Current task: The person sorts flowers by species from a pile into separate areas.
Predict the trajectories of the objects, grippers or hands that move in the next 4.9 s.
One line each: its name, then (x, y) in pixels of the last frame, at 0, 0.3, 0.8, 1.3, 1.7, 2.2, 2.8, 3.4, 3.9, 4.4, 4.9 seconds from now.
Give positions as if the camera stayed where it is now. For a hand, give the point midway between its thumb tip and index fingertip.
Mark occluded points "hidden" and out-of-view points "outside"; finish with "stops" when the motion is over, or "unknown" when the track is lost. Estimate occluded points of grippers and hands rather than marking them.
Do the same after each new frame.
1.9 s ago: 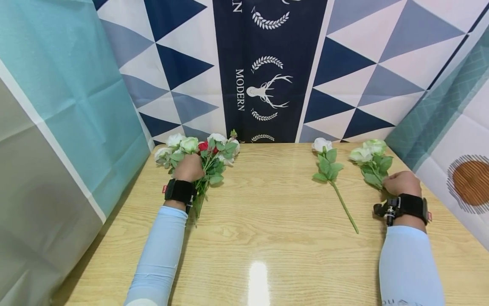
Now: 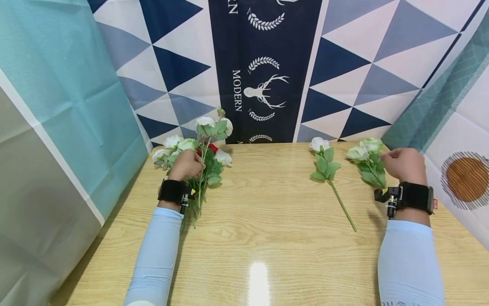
white peony spray with bud: (206, 146) (204, 135) (211, 120) (234, 120) (263, 132) (284, 138) (284, 141) (282, 150) (282, 131) stops
left hand: (209, 168) (209, 159) (217, 147) (240, 146) (263, 157) (277, 170) (274, 168) (275, 160) (284, 173) (285, 167) (286, 168)
right hand: (389, 156) (388, 151) (364, 139) (312, 142) (283, 145) (287, 146) (285, 149) (281, 156) (289, 147) (282, 152) (285, 153)

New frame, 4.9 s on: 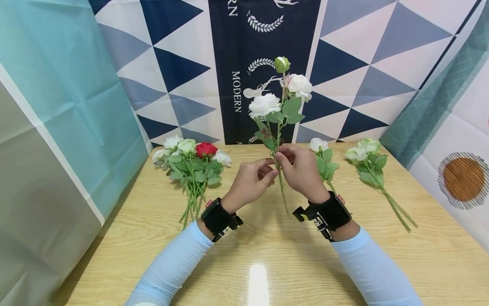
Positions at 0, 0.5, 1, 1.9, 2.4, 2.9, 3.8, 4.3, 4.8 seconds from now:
white peony spray with bud: (279, 128) (294, 125) (310, 129) (310, 156) (313, 159) (313, 160) (309, 162) stops
left hand: (285, 167) (258, 154) (229, 153) (216, 169) (213, 173) (212, 174) (214, 179) (213, 176) (209, 175)
right hand: (284, 153) (307, 144) (327, 149) (330, 173) (329, 175) (327, 178) (327, 177) (333, 169) (334, 157)

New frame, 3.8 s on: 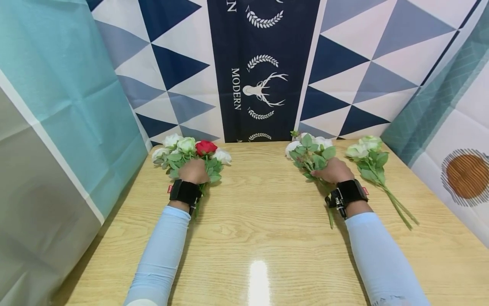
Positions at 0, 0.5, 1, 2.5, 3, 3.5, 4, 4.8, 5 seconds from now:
large red rose: (205, 161) (204, 163) (202, 162) (206, 165) (206, 164) (199, 161) (197, 146) (245, 144) (253, 150)
left hand: (214, 177) (213, 175) (209, 173) (215, 176) (212, 174) (208, 165) (208, 154) (254, 150) (263, 156)
right hand: (327, 175) (334, 166) (335, 154) (334, 149) (334, 149) (334, 148) (336, 141) (300, 140) (287, 144)

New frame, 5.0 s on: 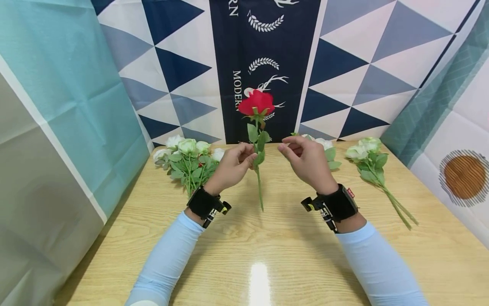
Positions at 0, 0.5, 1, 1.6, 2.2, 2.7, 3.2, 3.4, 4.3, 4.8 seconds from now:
large red rose: (258, 146) (268, 153) (267, 155) (266, 152) (267, 157) (262, 177) (257, 198) (256, 202) (256, 206) (258, 208)
pale green rose with leaves: (199, 165) (199, 165) (199, 165) (199, 165) (199, 165) (199, 165) (199, 165) (199, 165) (206, 157) (205, 154)
left hand: (265, 156) (277, 167) (279, 169) (275, 160) (280, 172) (242, 165) (209, 169) (207, 171) (208, 178) (209, 176)
right hand: (288, 145) (279, 148) (279, 150) (276, 153) (275, 154) (268, 168) (266, 191) (265, 194) (266, 193) (268, 190)

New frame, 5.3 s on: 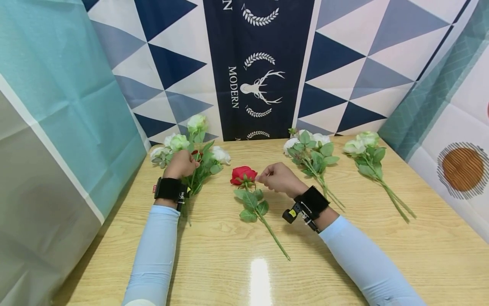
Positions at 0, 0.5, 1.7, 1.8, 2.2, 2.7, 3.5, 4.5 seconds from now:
pale green rose with leaves: (193, 149) (190, 141) (258, 140) (262, 142) (272, 147) (269, 146) (274, 155) (279, 148)
left hand: (202, 166) (202, 158) (263, 165) (267, 165) (279, 173) (280, 172) (279, 171) (288, 178)
right hand: (268, 180) (273, 168) (281, 140) (282, 140) (285, 142) (286, 141) (287, 153) (288, 155)

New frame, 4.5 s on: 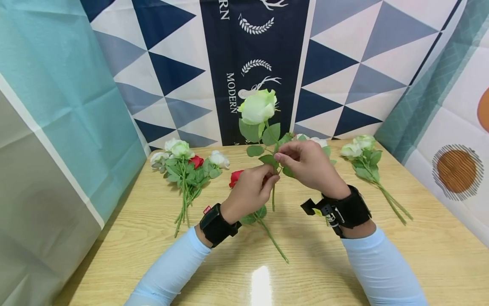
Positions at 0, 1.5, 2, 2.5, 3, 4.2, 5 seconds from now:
pale green rose with leaves: (267, 149) (370, 123) (368, 154) (367, 163) stops
pale green rose with bare stem: (180, 152) (180, 152) (180, 152) (180, 152) (180, 152) (175, 152) (175, 131)
left hand: (284, 180) (207, 142) (197, 150) (196, 157) (192, 168) (189, 177) (190, 156)
right hand: (284, 158) (383, 130) (380, 156) (382, 169) (382, 171) (386, 157) (383, 133)

